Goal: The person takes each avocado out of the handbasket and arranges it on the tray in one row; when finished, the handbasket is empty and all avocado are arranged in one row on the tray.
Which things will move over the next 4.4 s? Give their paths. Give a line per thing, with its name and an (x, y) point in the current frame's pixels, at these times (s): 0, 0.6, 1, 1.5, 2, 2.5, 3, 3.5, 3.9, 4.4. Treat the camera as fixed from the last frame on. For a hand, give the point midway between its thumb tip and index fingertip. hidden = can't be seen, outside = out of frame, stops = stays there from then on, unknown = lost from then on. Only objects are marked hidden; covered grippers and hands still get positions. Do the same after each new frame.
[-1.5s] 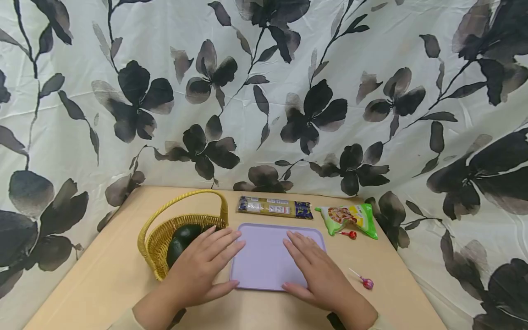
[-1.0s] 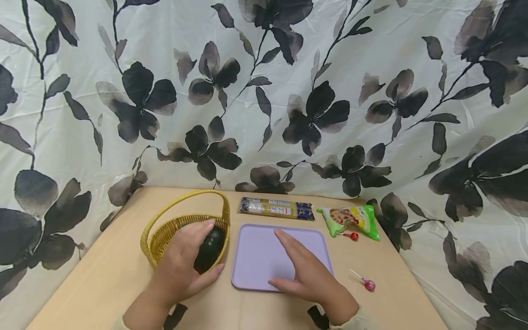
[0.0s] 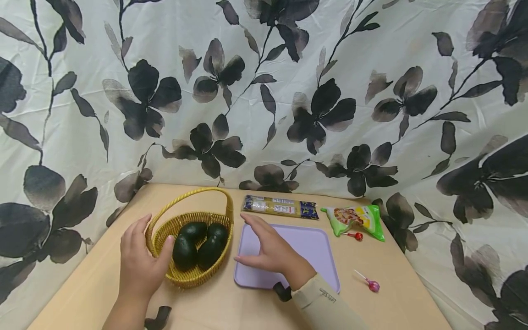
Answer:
dark green avocado: (210, 254) (210, 254) (210, 254) (204, 254) (202, 256) (201, 248) (206, 237) (213, 230) (222, 227) (233, 232)
left hand: (155, 228) (151, 236) (150, 241) stops
right hand: (235, 236) (208, 239) (202, 245) (199, 253) (196, 258) (194, 250) (195, 238) (201, 229) (213, 222) (222, 223)

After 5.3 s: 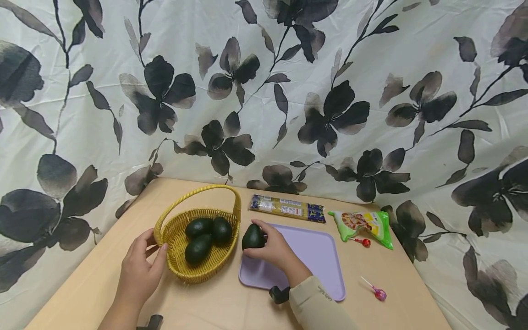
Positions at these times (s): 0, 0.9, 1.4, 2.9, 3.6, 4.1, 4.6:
right hand: (245, 236) (246, 245) (247, 241) (241, 227) (225, 222) (216, 222) (212, 224)

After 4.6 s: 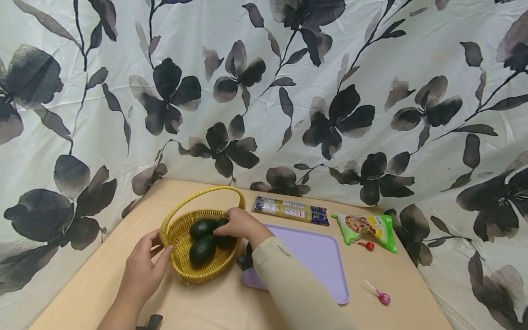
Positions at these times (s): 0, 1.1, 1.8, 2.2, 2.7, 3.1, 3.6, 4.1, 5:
dark green avocado: (225, 235) (223, 239) (223, 237) (222, 230) (221, 226) (224, 223) (229, 223) (243, 227) (268, 224)
right hand: (216, 226) (212, 236) (209, 232) (206, 224) (206, 223) (213, 217) (218, 218) (232, 221) (259, 219)

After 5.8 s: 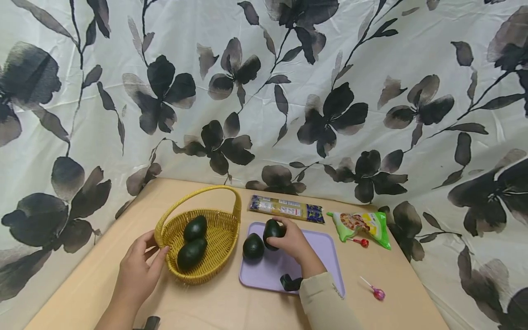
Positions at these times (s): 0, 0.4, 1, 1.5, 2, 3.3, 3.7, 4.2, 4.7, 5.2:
dark green avocado: (274, 235) (274, 240) (274, 247) stops
right hand: (267, 230) (268, 234) (269, 241) (270, 240) (274, 237) (260, 222) (251, 220) (236, 221) (221, 223) (209, 229)

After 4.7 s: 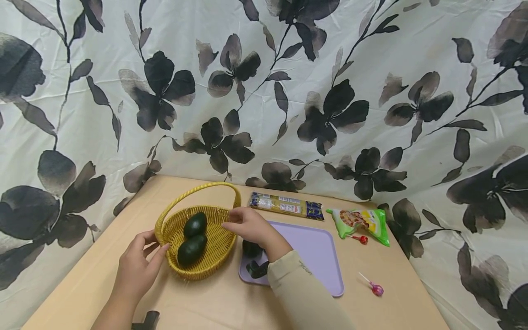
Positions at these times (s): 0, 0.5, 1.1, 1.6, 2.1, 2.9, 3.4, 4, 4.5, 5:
dark green avocado: (191, 250) (191, 250) (191, 250) (191, 250) (191, 250) (188, 254) (188, 253) (190, 246) (195, 236) (206, 229)
right hand: (221, 220) (209, 225) (200, 235) (202, 236) (197, 241) (187, 244) (182, 248) (182, 241) (186, 230) (199, 221)

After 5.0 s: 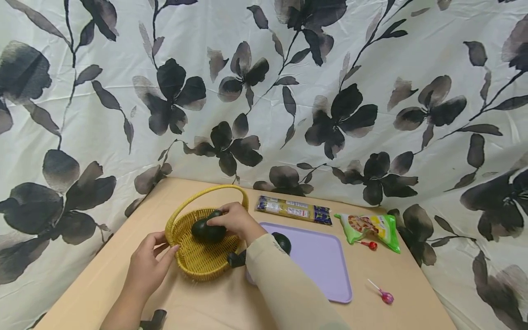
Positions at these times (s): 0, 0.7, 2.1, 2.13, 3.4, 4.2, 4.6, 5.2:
dark green avocado: (214, 228) (225, 222) (253, 218) (254, 218) (288, 224) (297, 235) (300, 240) (301, 250)
right hand: (207, 221) (216, 214) (245, 211) (246, 211) (282, 218) (296, 228) (299, 232) (300, 244)

